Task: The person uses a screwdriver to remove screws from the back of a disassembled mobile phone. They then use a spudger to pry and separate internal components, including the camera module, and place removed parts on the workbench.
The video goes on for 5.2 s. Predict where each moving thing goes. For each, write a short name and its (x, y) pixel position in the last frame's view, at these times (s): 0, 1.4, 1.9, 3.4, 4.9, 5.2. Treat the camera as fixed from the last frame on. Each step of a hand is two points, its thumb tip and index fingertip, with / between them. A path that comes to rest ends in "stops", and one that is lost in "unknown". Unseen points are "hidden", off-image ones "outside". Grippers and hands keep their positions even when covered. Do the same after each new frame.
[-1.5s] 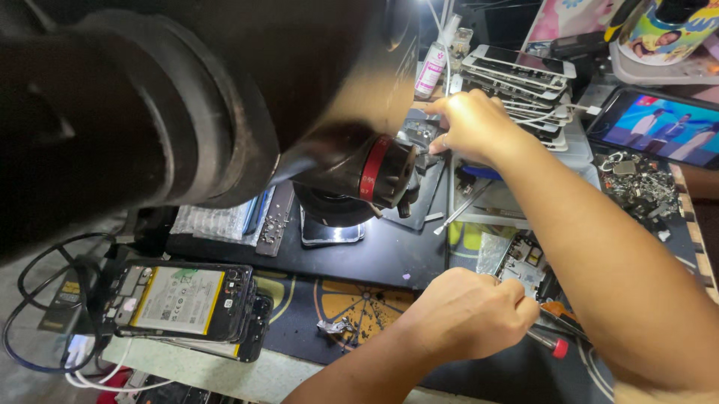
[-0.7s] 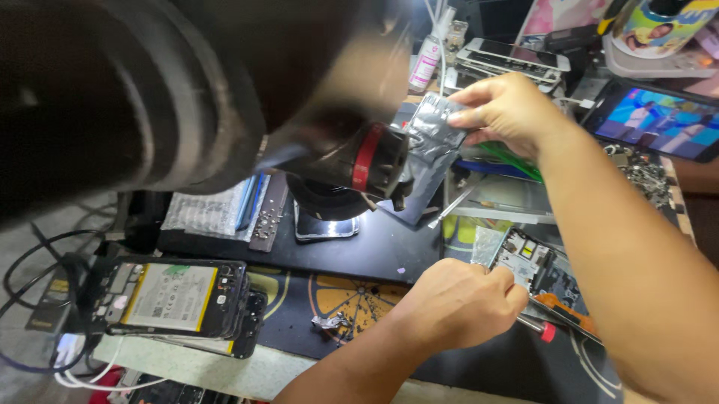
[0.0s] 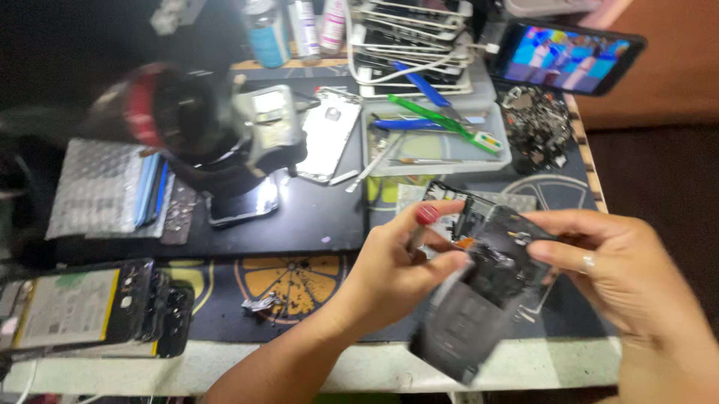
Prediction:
red-capped precision screwdriver: (420, 229) (433, 272) (422, 258) (446, 327) (345, 242) (364, 246)
gray phone back cover: (483, 294) (471, 302) (476, 300) (475, 257) (501, 247) (440, 216)
black motherboard cover plate: (508, 247) (459, 241) (458, 242) (478, 279) (420, 214) (512, 324)
left hand: (462, 262)/(460, 210) (426, 264)/(433, 243) (428, 252)/(424, 233) (444, 266)/(448, 267) (393, 234)/(381, 217) (472, 352)/(499, 345)
right hand: (540, 248)/(529, 219) (491, 275)/(473, 224) (489, 268)/(478, 209) (517, 252)/(510, 223) (534, 237)/(536, 204) (467, 200)/(459, 169)

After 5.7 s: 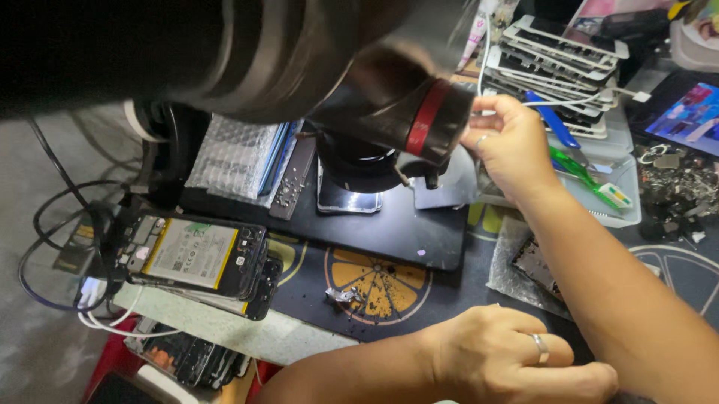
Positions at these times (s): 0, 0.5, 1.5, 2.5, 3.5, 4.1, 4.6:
red-capped precision screwdriver: (511, 278) (553, 297) (473, 260) (532, 290) (513, 276) (518, 293) (514, 298)
gray phone back cover: (447, 174) (441, 154) stops
black motherboard cover plate: (618, 336) (597, 296) (567, 271) (603, 330) (548, 279) (534, 268) (529, 265)
left hand: (571, 384)/(593, 383) (556, 291)/(580, 270) (542, 281)/(523, 282) (570, 320)/(579, 301) (526, 284)/(528, 271) (505, 285)/(516, 270) (492, 287)/(509, 272)
right hand: (458, 132)/(462, 105) (613, 270)/(603, 255) (596, 316)/(582, 281) (591, 323)/(601, 277) (551, 336)/(569, 280) (537, 319)/(548, 288) (533, 321)/(543, 284)

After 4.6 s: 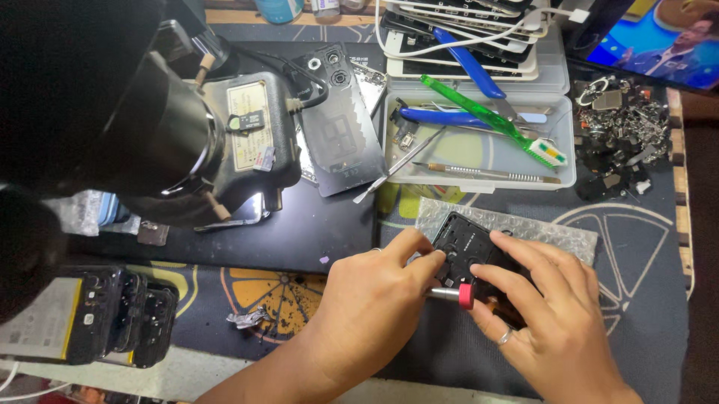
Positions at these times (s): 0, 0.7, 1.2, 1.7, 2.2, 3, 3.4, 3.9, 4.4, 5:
red-capped precision screwdriver: (445, 294) (447, 290) (445, 293) (451, 304) (453, 303) (463, 363) (443, 363) (426, 340) (440, 317) (455, 281)
left hand: (421, 282)/(439, 262) (422, 280)/(432, 268) (419, 281)/(431, 271) (424, 292)/(421, 283) (425, 293)/(422, 282) (425, 335)/(434, 289) (409, 344)/(422, 300) (387, 335)/(413, 274) (404, 305)/(412, 267) (460, 310)/(463, 284)
right hand: (473, 307)/(481, 268) (471, 303)/(474, 267) (472, 302)/(478, 257) (471, 309)/(478, 254) (472, 309)/(474, 256) (465, 298)/(472, 256) (466, 296)/(469, 260) (473, 284)/(475, 256) (468, 289)/(470, 257) (461, 317)/(479, 267)

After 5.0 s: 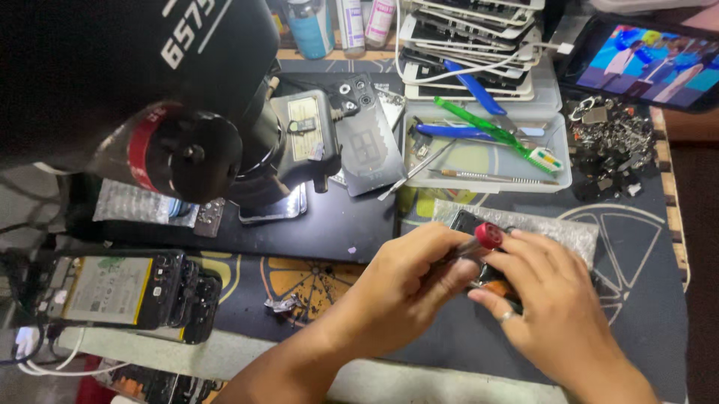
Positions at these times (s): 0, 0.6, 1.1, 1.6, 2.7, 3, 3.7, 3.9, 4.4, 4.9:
red-capped precision screwdriver: (469, 247) (458, 232) (458, 238) (448, 232) (515, 311) (511, 293) (510, 277) (510, 273) (510, 263) (503, 265)
pinch of tiny screws: hidden hidden hidden hidden hidden hidden (661, 111) (658, 152) (609, 190) (617, 192)
left hand: (474, 269)/(476, 250) (473, 239)/(475, 233) (472, 251)/(471, 232) (457, 240)/(418, 189) (507, 310)/(559, 315) (516, 312)/(543, 292) (485, 289)/(526, 235) (482, 289)/(530, 242) (479, 300)/(537, 255) (476, 299)/(526, 258)
right hand: (475, 295)/(489, 247) (498, 290)/(505, 262) (512, 276)/(531, 278) (624, 219)/(657, 216) (602, 121)/(612, 116) (604, 122)/(615, 121) (670, 113)/(665, 113) (666, 157)/(664, 156) (613, 193)/(617, 184) (632, 198)/(634, 185)

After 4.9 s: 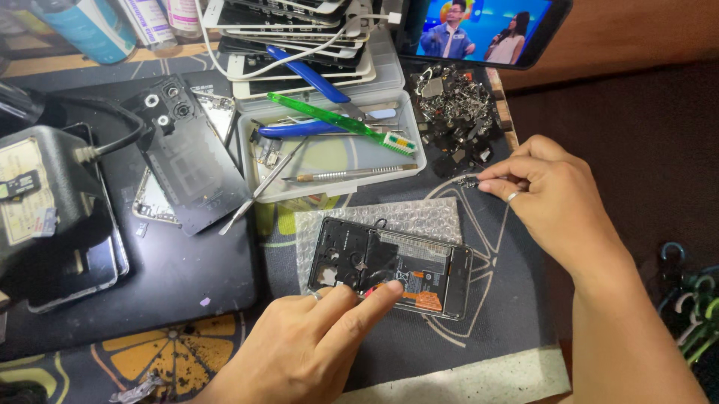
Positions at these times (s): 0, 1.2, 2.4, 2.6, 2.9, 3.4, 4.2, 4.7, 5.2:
red-capped precision screwdriver: (370, 292) (362, 315) (363, 316) (363, 316) (363, 315) (363, 317) (365, 325) stops
left hand: (351, 334)/(388, 281) (344, 329)/(382, 304) (351, 332)/(385, 305) (352, 333)/(384, 304) (349, 331)/(385, 304) (347, 331)/(385, 306) (364, 334)/(388, 312) stops
right hand: (485, 186)/(484, 173) (496, 177)/(498, 169) (488, 193)/(468, 187) (497, 184)/(481, 178) (498, 194)/(485, 193) (489, 187)/(469, 178) (493, 189)/(483, 181) (495, 184)/(490, 178) (486, 187)/(479, 178)

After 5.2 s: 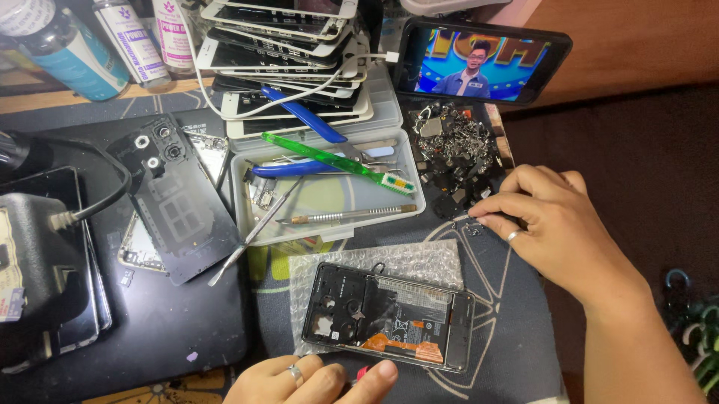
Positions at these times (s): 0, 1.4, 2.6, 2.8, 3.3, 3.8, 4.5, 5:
red-capped precision screwdriver: (361, 375) outside (302, 395) (317, 389) (307, 377) (337, 396) (244, 326) (267, 290)
left hand: (351, 386)/(385, 365) outside (328, 387)/(256, 396) (341, 387)/(279, 402) (331, 374)/(260, 382) (346, 402)/outside (289, 313)/(219, 322) (302, 286)/(265, 299)
right hand: (487, 225)/(480, 216) (411, 322)/(410, 323) (397, 325)/(396, 323) (395, 321)/(394, 320) (395, 320)/(392, 313) (396, 322)/(392, 317) (357, 370)/(341, 302) (356, 374)/(328, 320)

